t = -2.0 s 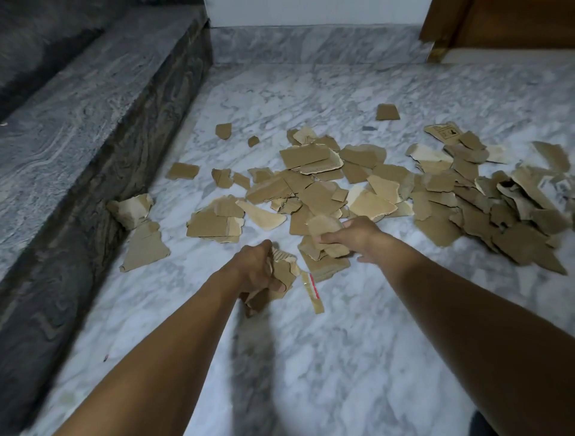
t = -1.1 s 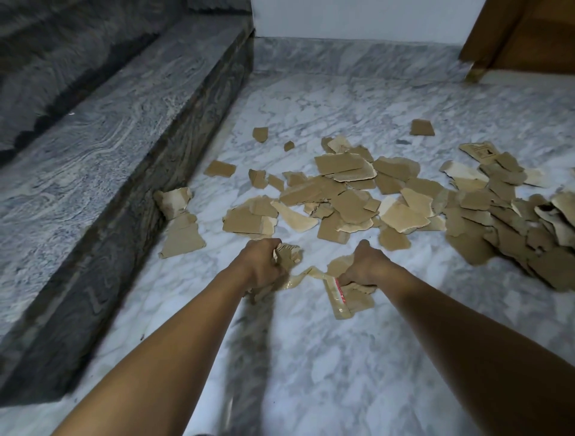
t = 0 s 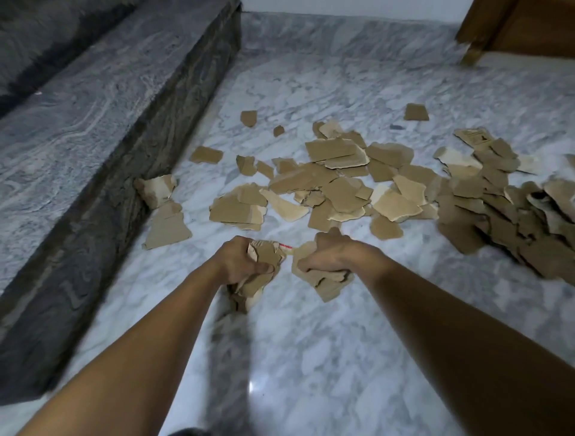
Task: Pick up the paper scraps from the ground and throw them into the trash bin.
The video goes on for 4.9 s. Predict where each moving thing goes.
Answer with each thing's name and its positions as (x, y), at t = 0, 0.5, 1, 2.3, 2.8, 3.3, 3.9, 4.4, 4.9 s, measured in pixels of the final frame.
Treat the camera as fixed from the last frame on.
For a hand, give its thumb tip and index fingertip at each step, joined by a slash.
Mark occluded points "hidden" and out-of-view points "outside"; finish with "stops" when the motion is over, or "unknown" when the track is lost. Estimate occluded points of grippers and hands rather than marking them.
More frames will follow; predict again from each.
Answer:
bunch of cardboard scraps with red tape: (257, 272) (196, 229) (196, 246) (178, 204) (179, 284) (177, 297) (276, 204) (286, 185) (303, 180)
bunch of brown cardboard scraps: (322, 270) (301, 264) (244, 221) (246, 195) (261, 204) (299, 222) (332, 200) (331, 199) (390, 155)
left hand: (271, 271)/(267, 260) (210, 231)/(192, 225) (205, 241)/(193, 228) (190, 198)/(174, 195) (184, 286)/(177, 268) (190, 289)/(182, 279) (277, 212)/(275, 198) (290, 187)/(285, 184) (306, 183)/(304, 163)
right hand: (304, 267)/(320, 248) (281, 270)/(299, 254) (238, 238)/(245, 216) (235, 206)/(255, 193) (247, 212)/(268, 200) (286, 235)/(308, 221) (324, 205)/(345, 189) (326, 203)/(340, 185) (383, 163)/(395, 155)

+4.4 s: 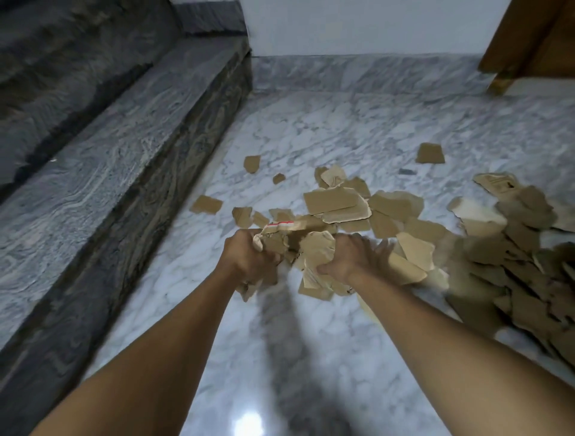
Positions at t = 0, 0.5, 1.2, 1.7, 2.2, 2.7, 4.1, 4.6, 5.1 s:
bunch of cardboard scraps with red tape: (270, 252) (292, 241) (278, 229) (297, 266) (303, 263) (316, 293) (259, 278) (270, 274) (287, 248)
bunch of brown cardboard scraps: (322, 263) (385, 221) (334, 267) (377, 269) (390, 290) (363, 275) (303, 288) (307, 300) (334, 265)
left hand: (274, 254)/(269, 251) (294, 247)/(296, 220) (284, 230)/(284, 221) (292, 279)/(302, 259) (298, 275)/(302, 259) (314, 308)/(328, 273) (265, 289)/(265, 264) (268, 287)/(268, 262) (291, 259)/(292, 237)
right hand: (315, 268)/(334, 246) (375, 231)/(391, 220) (326, 280)/(340, 258) (378, 285)/(383, 261) (385, 309)/(401, 298) (359, 294)/(373, 265) (314, 302)/(321, 276) (308, 323)/(320, 290) (321, 280)/(351, 264)

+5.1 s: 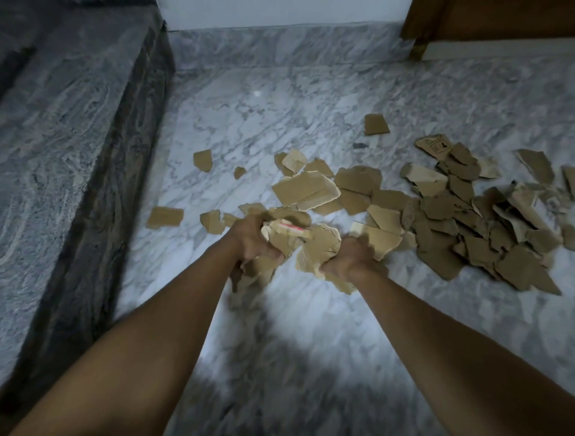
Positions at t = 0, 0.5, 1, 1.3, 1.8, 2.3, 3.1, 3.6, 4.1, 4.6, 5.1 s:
bunch of cardboard scraps with red tape: (274, 247) (288, 235) (291, 234) (293, 229) (311, 263) (313, 269) (571, 230) hidden hidden hidden hidden
bunch of brown cardboard scraps: (322, 252) (318, 252) (315, 261) (372, 232) (373, 236) (380, 243) outside hidden hidden hidden hidden
left hand: (283, 258)/(275, 234) (302, 236)/(295, 228) (299, 247)/(298, 223) (304, 230)/(305, 207) (329, 271)/(325, 248) (333, 272)/(325, 251) outside unknown
right hand: (314, 270)/(336, 247) (320, 266)/(339, 246) (319, 283)/(330, 249) (373, 250)/(383, 227) (375, 250)/(381, 221) (380, 256)/(390, 235) outside unknown

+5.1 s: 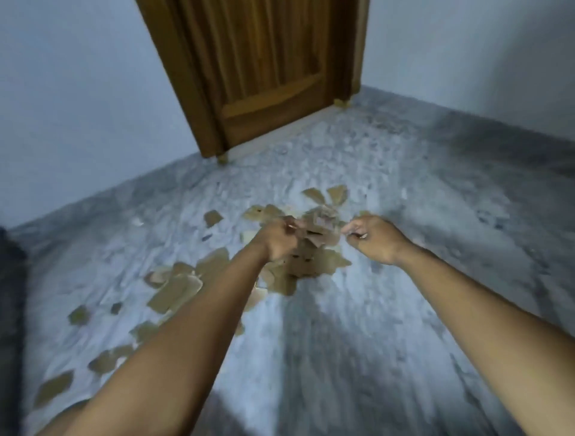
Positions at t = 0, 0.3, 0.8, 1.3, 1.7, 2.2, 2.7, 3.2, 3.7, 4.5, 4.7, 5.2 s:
stack of tan cardboard scraps: (162, 330) (162, 330) (163, 336) (170, 330) (153, 357) (118, 355) (51, 373) (75, 369) (78, 367) (99, 309) (101, 307) (153, 273)
bunch of dark brown cardboard scraps: (213, 320) (213, 320) (221, 324) (207, 319) (147, 317) (133, 339) (113, 360) (115, 359) (103, 319) (147, 277) (152, 278) (172, 247)
left hand: (301, 235)/(304, 232) (182, 271)/(191, 271) (160, 319)/(160, 323) (167, 332)/(154, 343) (141, 364)/(140, 361) (114, 369)/(101, 354) (52, 378)/(42, 380) (66, 386)/(56, 388) (68, 380)/(53, 367) (91, 314)/(81, 309) (90, 317)/(82, 311) (142, 275)/(140, 273)
right hand: (348, 238)/(341, 236) (242, 276)/(238, 275) (211, 321)/(222, 312) (215, 331)/(217, 327) (147, 329)/(153, 318) (143, 345)/(134, 326) (117, 369)/(117, 345) (115, 370)/(125, 348) (113, 320)/(109, 306) (150, 282)/(158, 273) (155, 279)/(156, 270) (175, 252)/(180, 250)

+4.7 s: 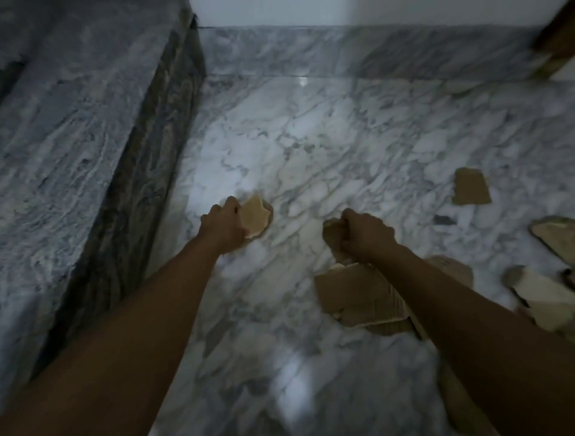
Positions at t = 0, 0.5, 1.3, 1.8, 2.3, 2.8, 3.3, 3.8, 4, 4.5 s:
stack of tan cardboard scraps: (254, 217) (341, 225) (357, 235) (356, 236) (353, 233) (357, 290) (350, 293) (367, 292) (365, 285) (303, 277)
bunch of dark brown cardboard scraps: (337, 236) (409, 226) (436, 205) (458, 194) (445, 261) (432, 262) (426, 292) (452, 273) (458, 270) (381, 307)
left hand: (240, 231)/(235, 212) (333, 230)/(326, 217) (342, 247)/(341, 217) (343, 250)/(342, 214) (353, 244)/(347, 225) (342, 296)/(344, 266) (344, 307)/(331, 289) (362, 314)/(359, 269) (362, 308)/(351, 262) (311, 300)/(297, 250)
right hand: (340, 242)/(346, 224) (406, 237)/(415, 238) (426, 203)/(429, 202) (446, 189)/(484, 178) (438, 281)/(453, 268) (435, 283)/(452, 242) (426, 313)/(442, 300) (443, 288)/(453, 274) (448, 277)/(460, 273) (379, 325)/(388, 297)

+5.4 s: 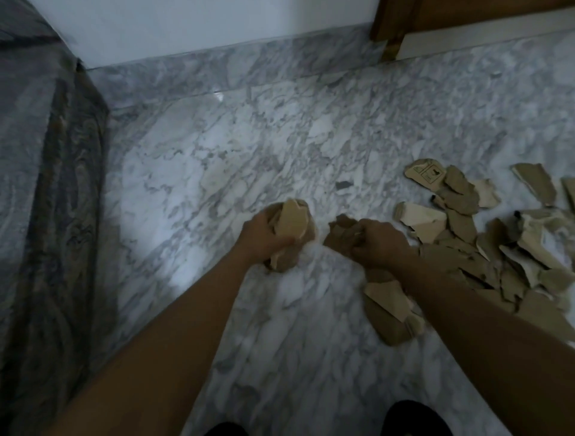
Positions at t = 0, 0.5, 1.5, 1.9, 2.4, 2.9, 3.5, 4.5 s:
stack of tan cardboard scraps: (289, 232) (227, 252) (398, 281) (400, 321) (380, 300) (336, 278) (339, 264) (382, 271)
bunch of dark brown cardboard scraps: (345, 236) (277, 257) (524, 352) (476, 361) (491, 325) (421, 294) (460, 294) (401, 318)
left hand: (297, 238)/(282, 212) (234, 251)/(225, 257) (390, 295)/(386, 261) (400, 328)/(397, 304) (380, 321)/(377, 289) (348, 281)/(321, 283) (351, 274)/(323, 262) (393, 287)/(378, 259)
right hand: (344, 248)/(355, 236) (283, 271)/(276, 240) (516, 355)/(529, 357) (471, 374)/(491, 370) (473, 328)/(489, 333) (413, 294)/(429, 295) (447, 299)/(461, 290) (390, 318)/(404, 310)

